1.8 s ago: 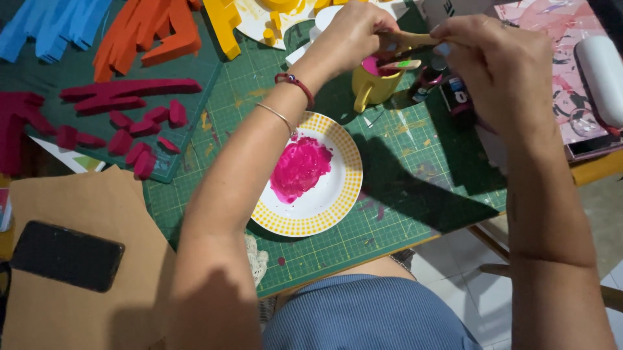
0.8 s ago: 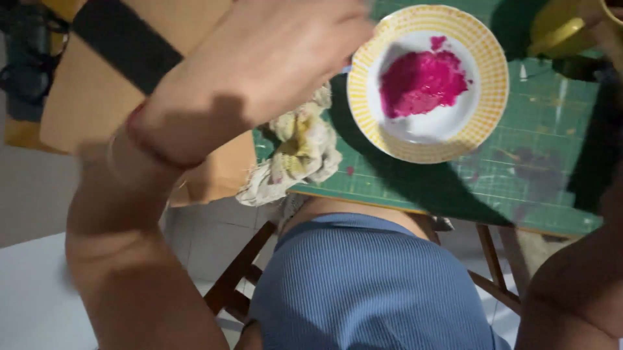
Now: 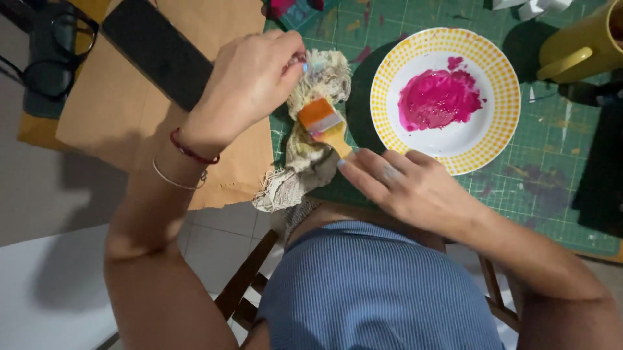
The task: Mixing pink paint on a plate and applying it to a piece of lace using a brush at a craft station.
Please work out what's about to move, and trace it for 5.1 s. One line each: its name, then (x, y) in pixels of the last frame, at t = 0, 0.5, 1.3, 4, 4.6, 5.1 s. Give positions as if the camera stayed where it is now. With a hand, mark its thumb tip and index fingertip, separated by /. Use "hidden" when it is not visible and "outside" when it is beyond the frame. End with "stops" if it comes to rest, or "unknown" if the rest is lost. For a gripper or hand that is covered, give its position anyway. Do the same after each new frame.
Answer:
wide wooden paintbrush with orange bristles: (332, 135) (338, 145) (336, 139) (401, 162) stops
cream lace cloth with paint stains: (306, 146) (307, 155) (304, 153) (311, 151) (345, 151) (345, 151)
left hand: (295, 60)/(291, 62) (316, 125)/(325, 117) (311, 105)/(308, 98) (329, 86)/(335, 74) (587, 50)/outside (593, 54)/outside
right hand: (371, 179)/(346, 164) (361, 183)/(348, 168) (350, 182)/(342, 170) outside outside outside

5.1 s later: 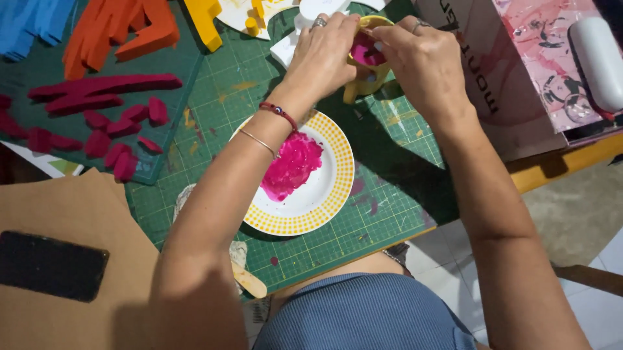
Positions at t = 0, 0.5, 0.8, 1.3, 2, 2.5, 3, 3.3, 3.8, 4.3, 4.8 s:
narrow wooden paintbrush with green sticker: (375, 37) (379, 39) (379, 38) hidden hidden hidden (392, 38) (417, 55) (403, 54) (197, 232) (192, 246)
cream lace cloth with paint stains: (237, 255) (237, 255) (237, 255) (237, 255) (237, 255) (237, 255) (237, 255) (237, 255) (237, 255) (196, 265) (206, 273)
left hand: (369, 71)/(358, 17) (367, 70)/(358, 17) (366, 70)/(358, 17) (347, 61)/(355, 17) (362, 63)/(356, 19) (372, 70)/(357, 19) (365, 72)/(350, 7) (321, 134)/(304, 67) (124, 250)/(111, 211) (165, 247)/(156, 242) (170, 263)/(162, 255)
right hand: (382, 38)/(377, 28) (399, 44)/(387, 34) (386, 41)/(386, 26) (373, 29)/(381, 37) (366, 37)/(371, 38) (372, 24)/(377, 30) (410, 36)/(407, 28) (447, 61)/(434, 52) (417, 75)/(393, 50) (249, 225)/(211, 235) (212, 257)/(199, 255)

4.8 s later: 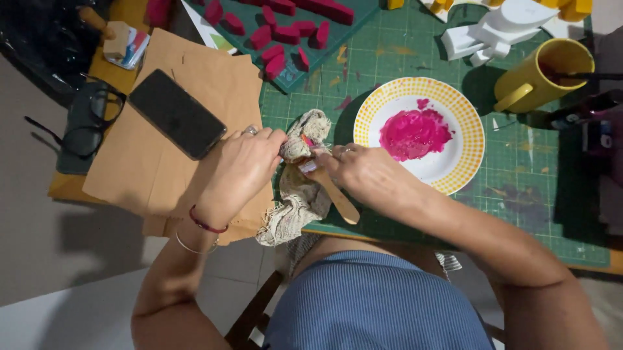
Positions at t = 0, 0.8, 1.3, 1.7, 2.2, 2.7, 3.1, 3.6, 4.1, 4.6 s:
left hand: (278, 161)/(276, 151) (290, 150)/(293, 152) (302, 161)/(308, 154) (300, 158)/(305, 152) (294, 160)/(304, 157) (294, 160)/(301, 161) (285, 173)/(282, 163) (284, 155)/(276, 154) (276, 151)/(283, 141) (283, 141)/(292, 129)
right hand: (334, 169)/(323, 162) (337, 182)/(324, 170) (331, 182)/(326, 172) (341, 174)/(331, 161) (341, 171)/(330, 166) (334, 177)/(326, 169) (337, 176)/(327, 167) (346, 166)/(334, 156) (347, 164)/(335, 154) (349, 162)/(339, 150)

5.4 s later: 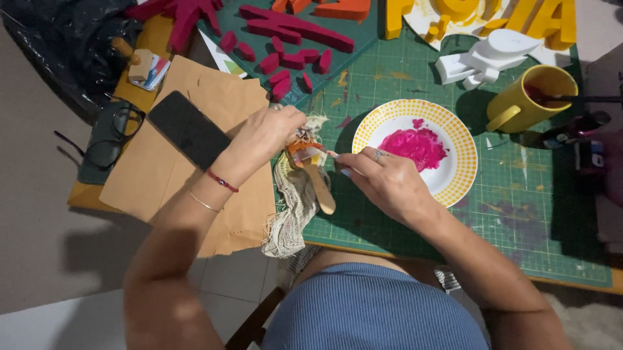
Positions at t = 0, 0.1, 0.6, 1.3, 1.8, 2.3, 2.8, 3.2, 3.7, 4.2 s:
narrow wooden paintbrush with green sticker: (337, 156) (337, 155) (338, 154) (338, 153) (338, 154) (338, 154) (338, 155) (338, 154) (333, 152) (323, 164)
left hand: (294, 131)/(295, 127) (296, 134)/(297, 130) (298, 136)/(299, 132) (297, 135)/(299, 132) (298, 137)/(302, 130) (295, 134)/(299, 131) (301, 133)/(297, 130) (299, 131)/(297, 134) (283, 145)/(284, 136) (292, 150)/(295, 139)
right hand: (351, 170)/(340, 160) (351, 170)/(340, 160) (351, 169)/(341, 159) (351, 170)/(342, 159) (351, 171)/(341, 161) (352, 171)/(341, 160) (352, 170)/(341, 160) (352, 168)/(342, 158) (348, 172)/(338, 160) (335, 180)/(324, 170)

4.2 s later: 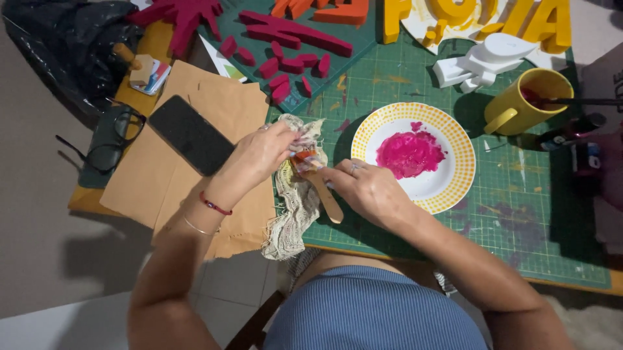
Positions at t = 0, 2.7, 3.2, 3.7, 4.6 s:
narrow wooden paintbrush with green sticker: (321, 168) (317, 185) (317, 185) (317, 185) (320, 176)

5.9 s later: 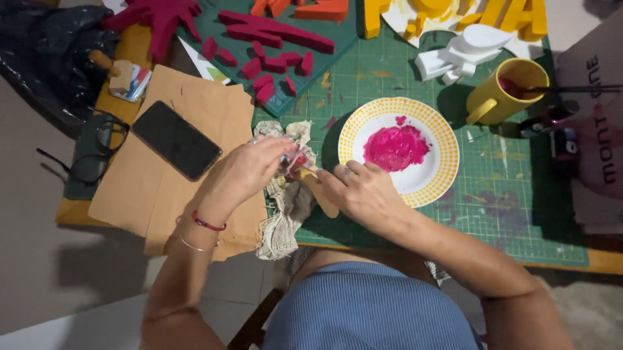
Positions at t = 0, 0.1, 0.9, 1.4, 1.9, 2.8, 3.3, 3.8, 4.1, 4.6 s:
narrow wooden paintbrush with green sticker: (312, 172) (314, 165) stops
left hand: (279, 159)/(290, 152) (275, 150)/(281, 141) (279, 158)/(285, 145) (278, 158)/(285, 146) (279, 150)/(275, 145) (274, 150)/(275, 144) (274, 152)/(280, 146) (273, 152)/(285, 141) (275, 153)/(286, 138) (279, 154)/(283, 150)
right hand: (326, 184)/(320, 174) (323, 180)/(318, 169) (323, 179)/(314, 171) (322, 177)/(313, 168) (319, 174)/(318, 169) (318, 168)/(316, 163) (319, 169)/(317, 164) stops

